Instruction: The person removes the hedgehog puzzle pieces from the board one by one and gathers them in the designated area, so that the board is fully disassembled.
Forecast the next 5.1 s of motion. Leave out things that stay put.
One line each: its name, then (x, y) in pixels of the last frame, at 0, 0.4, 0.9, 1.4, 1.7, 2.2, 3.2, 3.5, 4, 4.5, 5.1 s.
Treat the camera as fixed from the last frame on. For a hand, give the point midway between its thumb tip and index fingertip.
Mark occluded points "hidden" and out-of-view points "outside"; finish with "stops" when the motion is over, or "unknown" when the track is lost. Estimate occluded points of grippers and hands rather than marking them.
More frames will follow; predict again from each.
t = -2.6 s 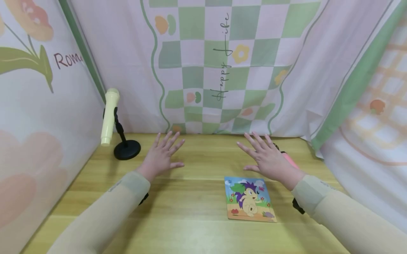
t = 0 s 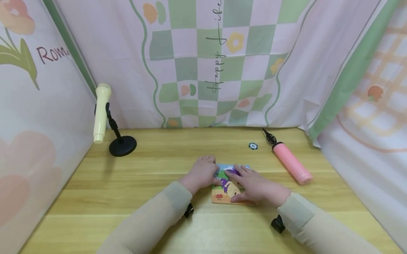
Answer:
sky and tree puzzle piece: (221, 172) (221, 172) (221, 172) (222, 171) (220, 172) (195, 160) (154, 159) stops
left hand: (229, 180) (229, 178) (230, 176) (227, 169) (227, 168) (203, 155) (163, 153) (176, 150) (225, 167) (236, 176) (236, 174)

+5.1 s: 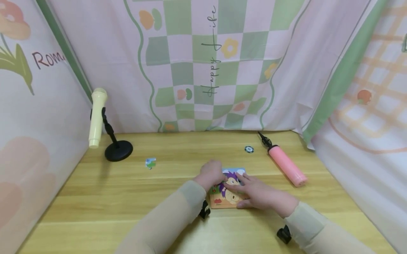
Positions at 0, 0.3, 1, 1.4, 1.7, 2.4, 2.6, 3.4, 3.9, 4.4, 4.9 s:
purple spikes and treetop puzzle piece: (228, 176) (228, 175) (203, 158) (170, 156) (169, 160) stops
left hand: (233, 177) (232, 176) (206, 157) (173, 153) (171, 158) (182, 152) (197, 154) (242, 181) (245, 181) (246, 181) (241, 175)

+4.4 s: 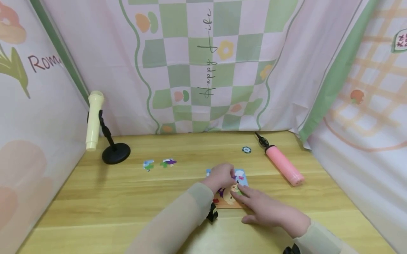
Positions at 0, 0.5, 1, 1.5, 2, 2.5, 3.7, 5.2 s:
cloud and butterfly puzzle piece: (239, 176) (237, 174) (204, 159) (189, 162) stops
grass and purple spikes puzzle piece: (216, 188) (216, 188) (216, 188) (216, 188) (216, 188) (217, 187) (218, 187) (150, 182)
left hand: (243, 181) (239, 175) (210, 161) (194, 164) (206, 167) (222, 186) (222, 185) (155, 175)

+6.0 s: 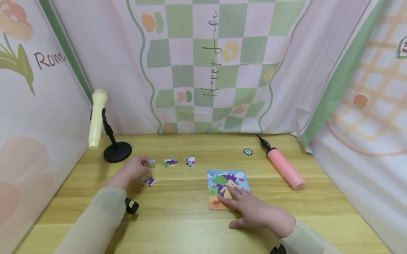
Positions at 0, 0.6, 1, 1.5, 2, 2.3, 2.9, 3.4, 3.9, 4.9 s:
beige hedgehog body puzzle piece: (228, 188) (228, 188) (228, 188) (229, 189) (229, 189) (231, 189) (230, 188) (230, 187) (211, 179) (169, 177)
left hand: (159, 170) (209, 175) (229, 188) (234, 193) (236, 193) (235, 193) (235, 194) (234, 192) (216, 183) (173, 180)

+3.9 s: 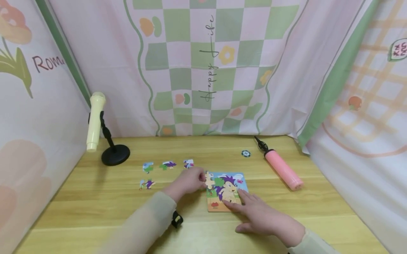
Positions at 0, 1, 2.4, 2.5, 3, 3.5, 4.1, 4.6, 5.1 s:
beige hedgehog body puzzle piece: (209, 181) (167, 179) stops
left hand: (214, 184) (172, 182) (229, 186) (235, 188) (244, 190) (245, 190) (245, 189) (245, 184) (240, 177)

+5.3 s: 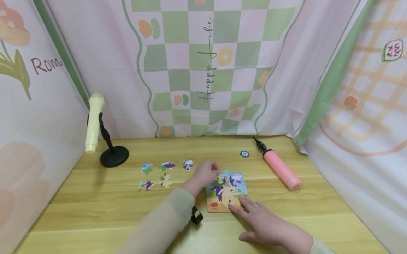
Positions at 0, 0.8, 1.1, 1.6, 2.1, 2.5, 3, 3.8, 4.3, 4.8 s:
blue-green flower puzzle piece: (223, 179) (186, 177) stops
orange puzzle piece with red mushroom: (214, 203) (214, 203) (214, 203) (214, 203) (214, 203) (215, 203) (214, 201) (182, 182) (158, 189) (140, 207)
left hand: (228, 172) (190, 172) (193, 174) (207, 180) (221, 200) (221, 201) (220, 197) (187, 177) (161, 184) (145, 200)

